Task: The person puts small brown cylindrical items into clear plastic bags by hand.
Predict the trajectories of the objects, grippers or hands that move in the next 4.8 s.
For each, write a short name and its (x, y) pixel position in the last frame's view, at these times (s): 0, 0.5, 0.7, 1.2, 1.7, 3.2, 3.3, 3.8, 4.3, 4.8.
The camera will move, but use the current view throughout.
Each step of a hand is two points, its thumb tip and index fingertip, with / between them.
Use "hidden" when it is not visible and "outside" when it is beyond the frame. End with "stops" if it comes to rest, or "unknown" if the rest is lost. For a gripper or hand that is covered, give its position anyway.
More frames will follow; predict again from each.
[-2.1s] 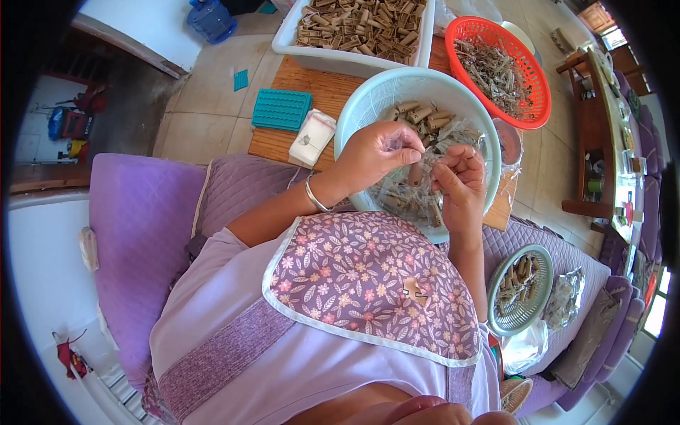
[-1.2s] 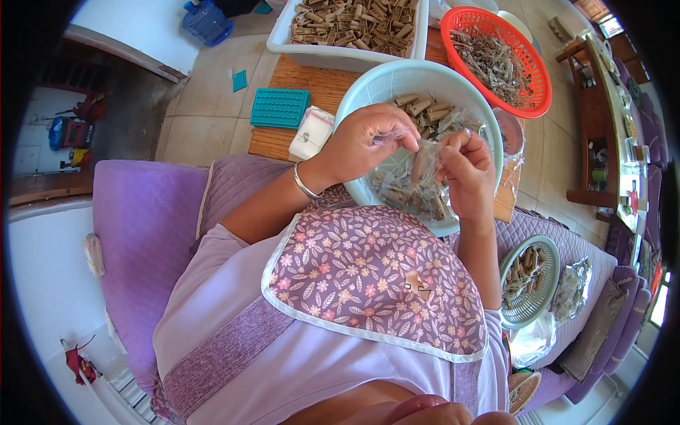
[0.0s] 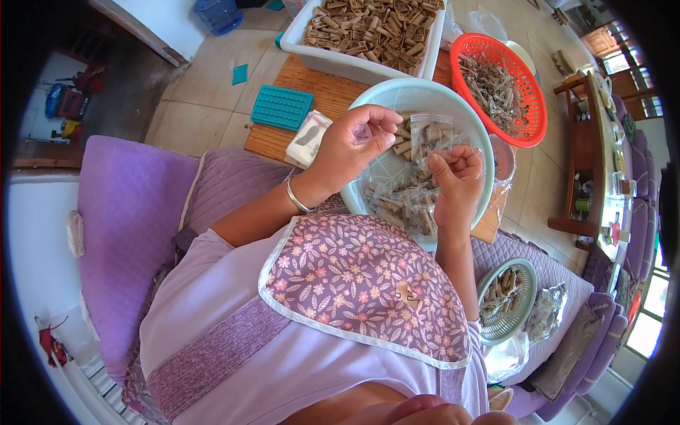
small clear plastic bag: (430, 138) (421, 147) (421, 146) (421, 149) (412, 146) (396, 149) (397, 149) (415, 139) (408, 133) (421, 128)
small brown cylinder with string: hidden hidden hidden hidden hidden (461, 129) (459, 130) (431, 143) (422, 142) (446, 130)
left hand: (389, 138)/(396, 120) (408, 148)/(416, 133) (406, 143)/(413, 133) (406, 145)/(415, 133) (401, 146)/(407, 139) (409, 127)/(412, 116) (408, 124)/(411, 112) (417, 142)/(415, 128) (415, 138)/(412, 119) (414, 150)/(419, 141)
right hand: (433, 156)/(451, 151) (425, 160)/(444, 154) (426, 160)/(445, 153) (430, 158)/(449, 149) (422, 149)/(443, 136) (468, 135)/(464, 120) (462, 138)/(463, 122) (434, 145)/(435, 134) (422, 153)/(432, 142) (448, 151)/(459, 138)

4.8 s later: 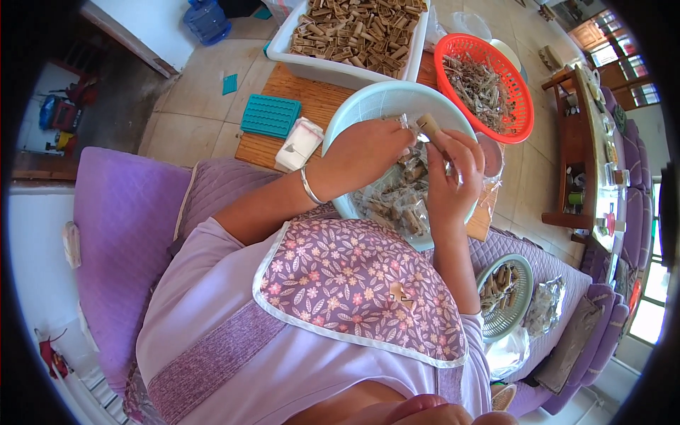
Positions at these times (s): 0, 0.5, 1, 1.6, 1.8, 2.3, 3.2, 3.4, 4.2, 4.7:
small clear plastic bag: (407, 130) (406, 128) (408, 136) (408, 145) (400, 140) (403, 147) (406, 145) (411, 146) (405, 166) (407, 167)
small brown cylinder with string: (431, 130) (429, 134) (437, 126) (426, 126) (422, 131) (416, 144) (408, 142) (407, 141) (397, 171) (394, 178)
left hand: (401, 151)/(406, 142) (404, 148)/(403, 134) (404, 155)/(407, 145) (406, 160)/(404, 140) (405, 154)/(400, 128) (403, 161)/(408, 127) (408, 157)/(405, 131) (410, 154)/(405, 129) (408, 153)/(408, 144) (407, 163)/(409, 137)
right hand: (434, 150)/(444, 137) (437, 151)/(442, 135) (446, 138)/(450, 119) (434, 138)/(439, 121) (434, 143)/(439, 125) (425, 153)/(426, 136) (423, 144)/(425, 134) (434, 137)/(435, 133) (421, 146)/(423, 139) (437, 143)/(433, 136)

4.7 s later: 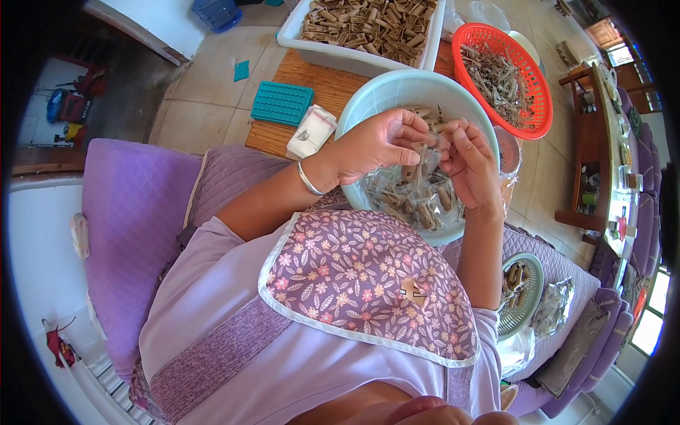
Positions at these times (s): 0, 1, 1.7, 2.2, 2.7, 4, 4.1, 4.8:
small clear plastic bag: (423, 159) (420, 162) (418, 165) (420, 171) (442, 166) hidden hidden hidden
small clear plastic bag: hidden hidden hidden hidden hidden (391, 153) (395, 151) (418, 153)
left hand: (423, 156)/(426, 128) (421, 170)/(423, 122) (415, 153)/(415, 145) (405, 156)/(409, 153) (435, 157)/(442, 117) (406, 124)/(417, 103) (414, 127)/(424, 103) (409, 129)/(407, 107)
right hand: (455, 135)/(451, 128) (484, 133)/(488, 132) (437, 159)/(446, 152) (444, 162)/(447, 160) (463, 157)/(467, 155) (412, 186)/(419, 172) (404, 158)/(411, 152) (439, 150)/(436, 142)

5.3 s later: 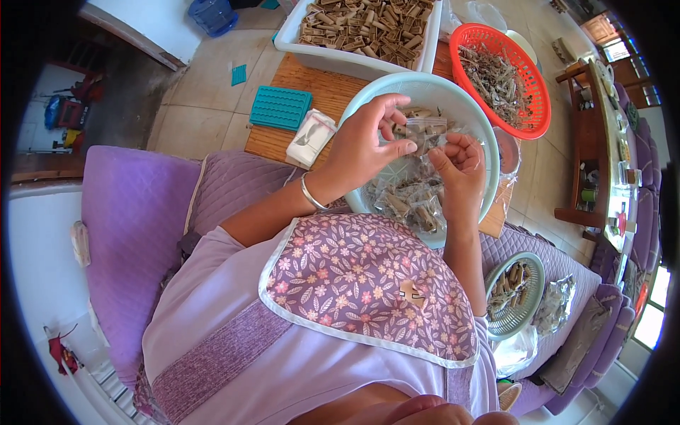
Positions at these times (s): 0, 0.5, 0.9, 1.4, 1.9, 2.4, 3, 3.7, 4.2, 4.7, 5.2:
small clear plastic bag: (426, 136) (410, 135) (360, 144) (386, 117) (375, 157) (397, 119) (411, 122) (410, 127) (415, 136) (425, 140) (424, 145)
small brown cylinder with string: hidden hidden hidden (408, 114) (430, 124) (407, 132) (433, 120) (420, 131) (422, 133) (422, 137) (421, 141)
left hand: (410, 146)/(404, 108) (395, 152)/(400, 141) (356, 101)/(356, 98) (393, 132)/(381, 109) (382, 107)/(374, 94) (396, 125)/(386, 107) (406, 146)/(405, 135) (403, 138)/(408, 118) (409, 145)/(413, 126) (411, 151)/(413, 125) (416, 152)/(426, 125)
right hand: (432, 152)/(448, 135) (428, 133)/(440, 117) (384, 136)/(387, 130) (408, 125)/(411, 117) (429, 134)/(432, 129) (414, 144)/(416, 135) (442, 136)/(449, 122) (432, 141)/(434, 127) (430, 141)/(432, 128) (438, 129)/(443, 121) (437, 130)/(440, 126)

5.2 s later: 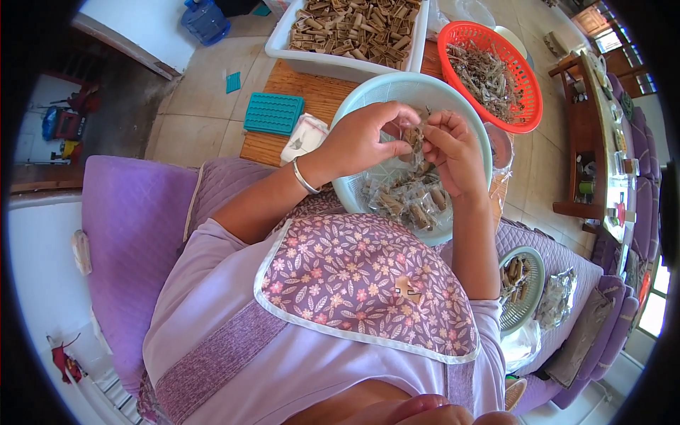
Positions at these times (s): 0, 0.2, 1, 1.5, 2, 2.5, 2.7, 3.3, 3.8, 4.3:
small clear plastic bag: (414, 143) (416, 148) (411, 162) (407, 159) (406, 171) (409, 175) (412, 174) (413, 180) (414, 156) (415, 168)
small brown cylinder with string: (411, 139) (413, 144) (404, 166) (398, 165) (399, 173) (400, 181) (402, 180) (405, 183) (404, 163) (411, 171)
left hand: (407, 151)/(416, 123) (409, 151)/(430, 127) (410, 152)/(418, 139) (410, 158)/(416, 116) (401, 182)/(423, 125) (411, 174)/(413, 134) (411, 171)/(415, 144) (406, 172)/(405, 171) (409, 151)/(393, 134) (414, 167)/(409, 135)
right hand: (427, 128)/(430, 124) (433, 127)/(432, 126) (439, 129)/(441, 124) (441, 135)/(445, 128) (430, 141)/(431, 131) (445, 170)/(444, 168) (430, 170)/(435, 164) (441, 169)/(444, 165) (432, 163)/(442, 150) (409, 185)/(425, 161)

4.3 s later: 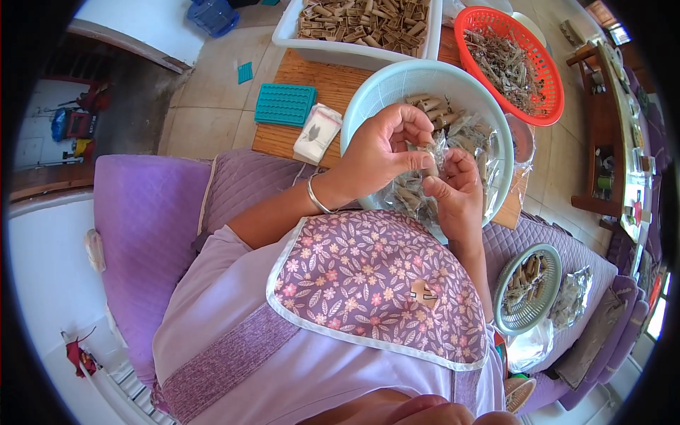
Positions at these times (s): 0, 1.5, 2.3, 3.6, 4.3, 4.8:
small clear plastic bag: hidden (370, 138) (422, 141) (414, 151) (411, 154) (411, 160)
left hand: (432, 163)/(427, 128) (363, 122)/(368, 107) (397, 124)/(389, 105) (402, 135)/(417, 126) (411, 159)/(414, 155) (412, 163)/(415, 150)
right hand: (427, 181)/(444, 155) (399, 178)/(406, 149) (433, 141)/(431, 132) (425, 151)/(431, 147) (414, 164)/(419, 151) (428, 155)/(432, 153)

